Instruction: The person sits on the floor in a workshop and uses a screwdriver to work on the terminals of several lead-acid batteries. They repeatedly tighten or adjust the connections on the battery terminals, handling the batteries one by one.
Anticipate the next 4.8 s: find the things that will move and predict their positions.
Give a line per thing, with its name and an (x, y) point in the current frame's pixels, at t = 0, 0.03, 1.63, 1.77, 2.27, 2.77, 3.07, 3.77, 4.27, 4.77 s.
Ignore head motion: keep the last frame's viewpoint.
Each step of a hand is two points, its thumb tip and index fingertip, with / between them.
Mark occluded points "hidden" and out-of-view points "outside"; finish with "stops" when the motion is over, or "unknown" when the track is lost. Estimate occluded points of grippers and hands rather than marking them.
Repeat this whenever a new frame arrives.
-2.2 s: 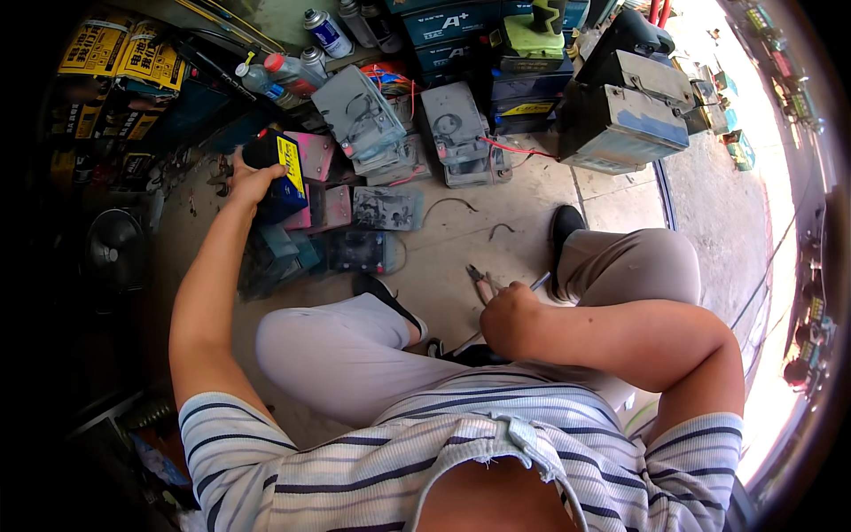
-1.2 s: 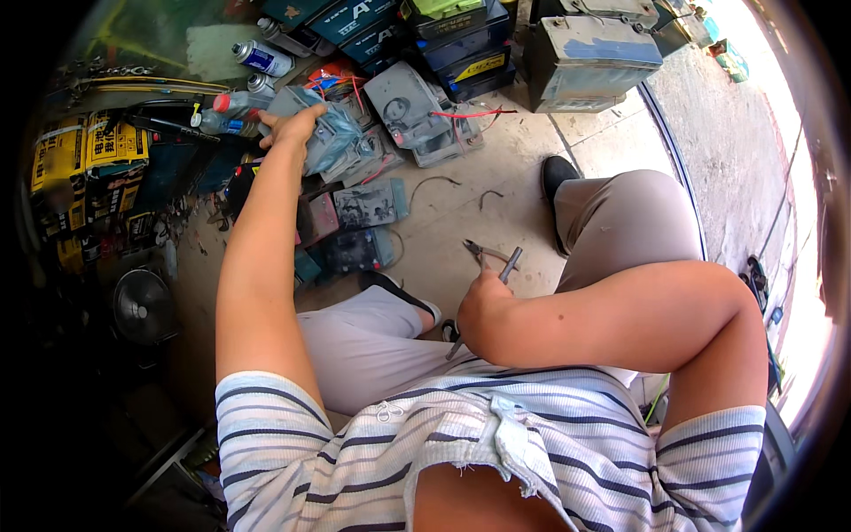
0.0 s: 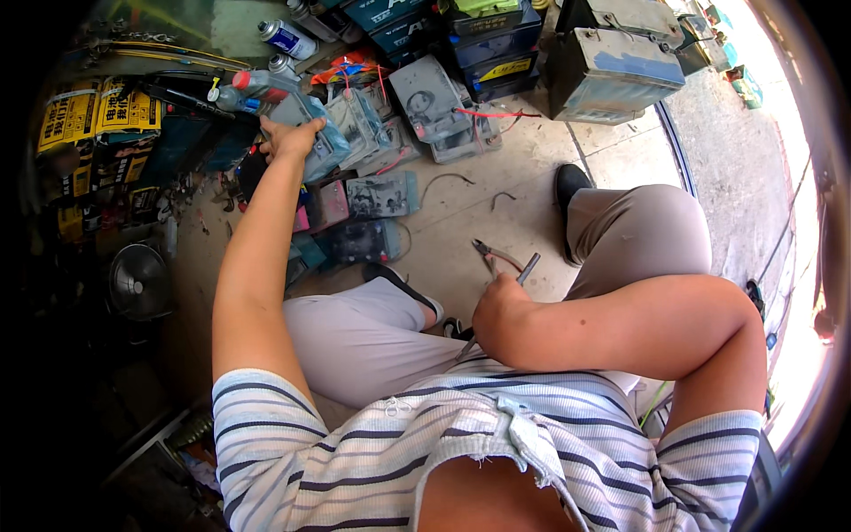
metal T-handle socket wrench: (509, 295) (509, 294) (483, 209) (474, 181) (357, 83) (404, 103) (414, 120) (415, 126) (379, 92) (367, 88)
left hand: (322, 123)/(260, 116) (321, 123)/(259, 115) (435, 267)/(412, 254) (435, 275)/(419, 258) (418, 272)/(423, 256) (418, 283)/(417, 261) (421, 285)/(420, 265) (364, 135)/(361, 115) (354, 115)/(351, 112) (354, 128)/(352, 126)
right hand: (506, 338)/(506, 328) (507, 338)/(506, 327) (489, 208)/(507, 201) (472, 176)/(494, 168) (354, 85)/(374, 76) (411, 118)/(414, 129) (420, 124)/(422, 138) (433, 126)/(451, 148) (383, 105)/(414, 114) (401, 97)/(408, 110)

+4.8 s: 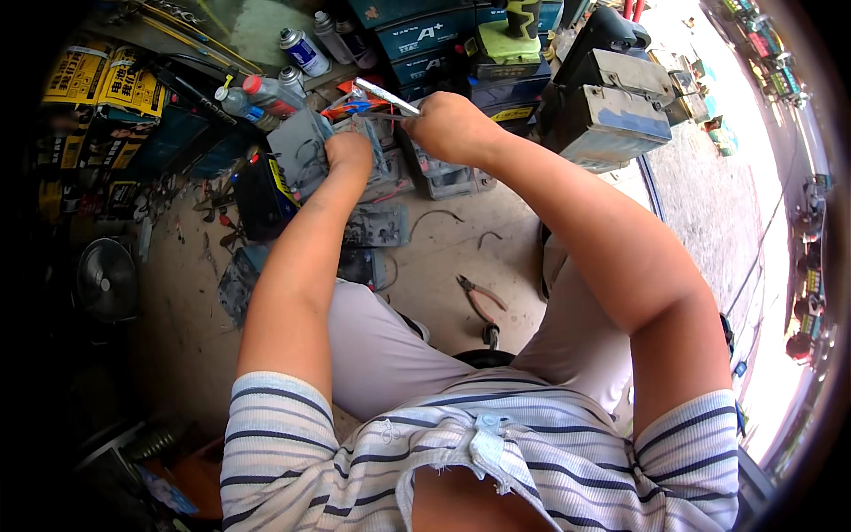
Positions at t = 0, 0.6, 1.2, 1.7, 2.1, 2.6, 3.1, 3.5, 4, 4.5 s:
metal T-handle socket wrench: (394, 114) (390, 114) (377, 79) (328, 75) (328, 73) (330, 77) (322, 69) (347, 66) (309, 90) (304, 97)
left hand: (357, 153)/(354, 151) (378, 172)/(377, 170) (362, 91)/(369, 85) (336, 87)/(340, 74) (331, 81)/(337, 69) (321, 72)/(327, 64) (316, 76)/(321, 64) (330, 67)/(330, 63) (326, 68)/(333, 64) (314, 68)/(315, 65)
right hand: (425, 128)/(429, 141) (401, 119)/(424, 130) (359, 93)/(374, 93) (310, 79)/(330, 76) (316, 75)/(336, 62) (331, 54)/(318, 53) (307, 32)/(302, 39) (338, 107)/(347, 125) (310, 150)/(316, 149) (288, 85)/(276, 78)

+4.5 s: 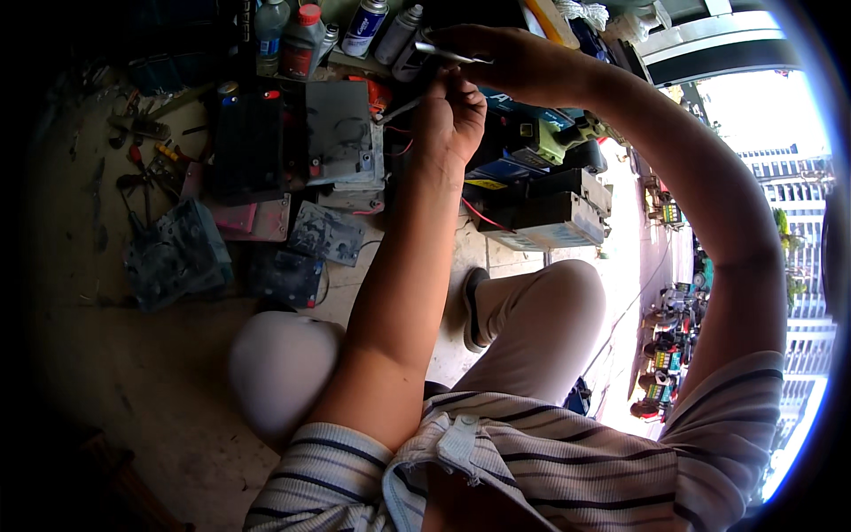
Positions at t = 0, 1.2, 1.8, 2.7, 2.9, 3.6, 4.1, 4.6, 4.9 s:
metal T-handle socket wrench: (431, 82) (465, 91) (442, 81) (473, 84) (473, 85) (430, 97) (475, 112) (474, 148) (454, 175)
left hand: (443, 63)/(453, 64) (447, 60)/(451, 61) (445, 61)/(449, 66) (459, 58)/(468, 60) (471, 70)/(476, 74) (465, 84)/(476, 96) (452, 74)/(469, 96) (467, 133)/(495, 136) (431, 171)/(456, 156)
right hand: (467, 70)/(441, 47) (655, 204)/(646, 185) (498, 103)/(496, 92) (642, 192)/(640, 182) (645, 203)/(643, 194) (528, 134)/(539, 132) (494, 140)/(485, 118) (497, 164)/(505, 165) (464, 189)/(479, 180)

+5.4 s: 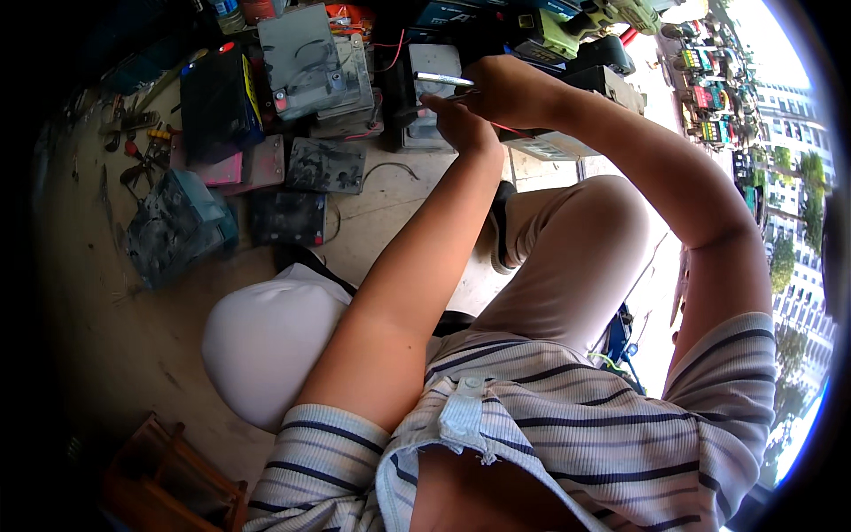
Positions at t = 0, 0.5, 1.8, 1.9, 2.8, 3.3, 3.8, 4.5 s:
metal T-handle socket wrench: (449, 93) (428, 102) (400, 103) (397, 103) (360, 95) (366, 111) (422, 103) (414, 89)
left hand: (427, 97)/(463, 85) (359, 124)/(363, 125) (399, 135)/(404, 139) (400, 137)/(405, 139) (407, 135)/(402, 133) (386, 125)/(391, 128) (386, 105)/(404, 103) (390, 97)/(411, 92)
right hand: (472, 102)/(481, 95) (457, 101)/(459, 98) (420, 94)/(428, 87) (415, 92)/(427, 87) (390, 77)/(388, 77) (391, 96)/(383, 87) (423, 100)/(399, 105) (418, 135)/(395, 144)

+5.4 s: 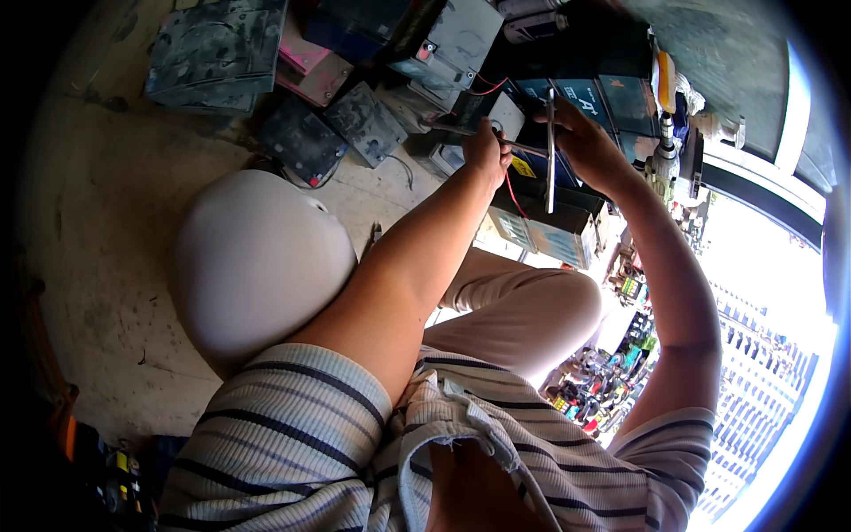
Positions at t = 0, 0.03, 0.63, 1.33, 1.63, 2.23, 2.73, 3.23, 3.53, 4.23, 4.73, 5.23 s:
metal T-handle socket wrench: (519, 146) (517, 145) (503, 148) (513, 150) (513, 154) (504, 189) (534, 154) (525, 138) (522, 129) (516, 113) (506, 57) (487, 95)
left hand: (486, 117)/(495, 133) (486, 118)/(494, 134) (479, 116)/(490, 134) (484, 118)/(489, 133) (480, 120)/(485, 134) (476, 158)/(488, 169) (507, 126)/(526, 145) (439, 122)/(449, 134) (426, 112)/(432, 118) (418, 118)/(425, 122) (425, 126)/(437, 132) (489, 79)/(500, 86)
right hand: (561, 141)/(540, 123) (554, 137)/(530, 115) (533, 192)/(495, 172) (573, 180)/(557, 166) (524, 236)/(495, 226) (528, 222)/(512, 189) (584, 171)/(553, 174) (539, 156)/(537, 153) (535, 143)/(532, 143) (538, 129)/(532, 125) (527, 100)/(520, 88) (524, 105)/(520, 101)

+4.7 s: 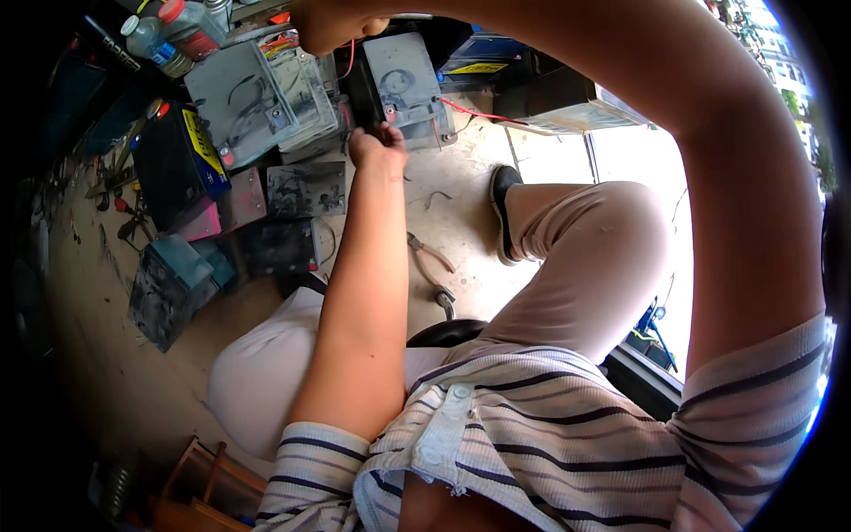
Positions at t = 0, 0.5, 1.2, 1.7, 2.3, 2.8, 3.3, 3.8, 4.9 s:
metal T-handle socket wrench: (298, 40) (323, 88) (325, 80) (353, 75) (384, 43) (379, 46) (377, 51) (383, 51) (372, 72)
left hand: (356, 130)/(368, 125) (323, 62)/(333, 58) (332, 70)/(347, 58) (350, 52)/(359, 49) (358, 41)/(366, 42) (357, 38)/(369, 38) (364, 38)/(375, 42) (371, 40)/(378, 40) (370, 57)/(378, 61)
right hand: (367, 36)/(350, 35) (345, 64)/(342, 63) (319, 71)/(285, 66) (346, 84)/(309, 84) (442, 103)/(397, 114) (450, 105)/(431, 107) (439, 80)/(399, 71) (441, 44)/(421, 36) (417, 35)/outside

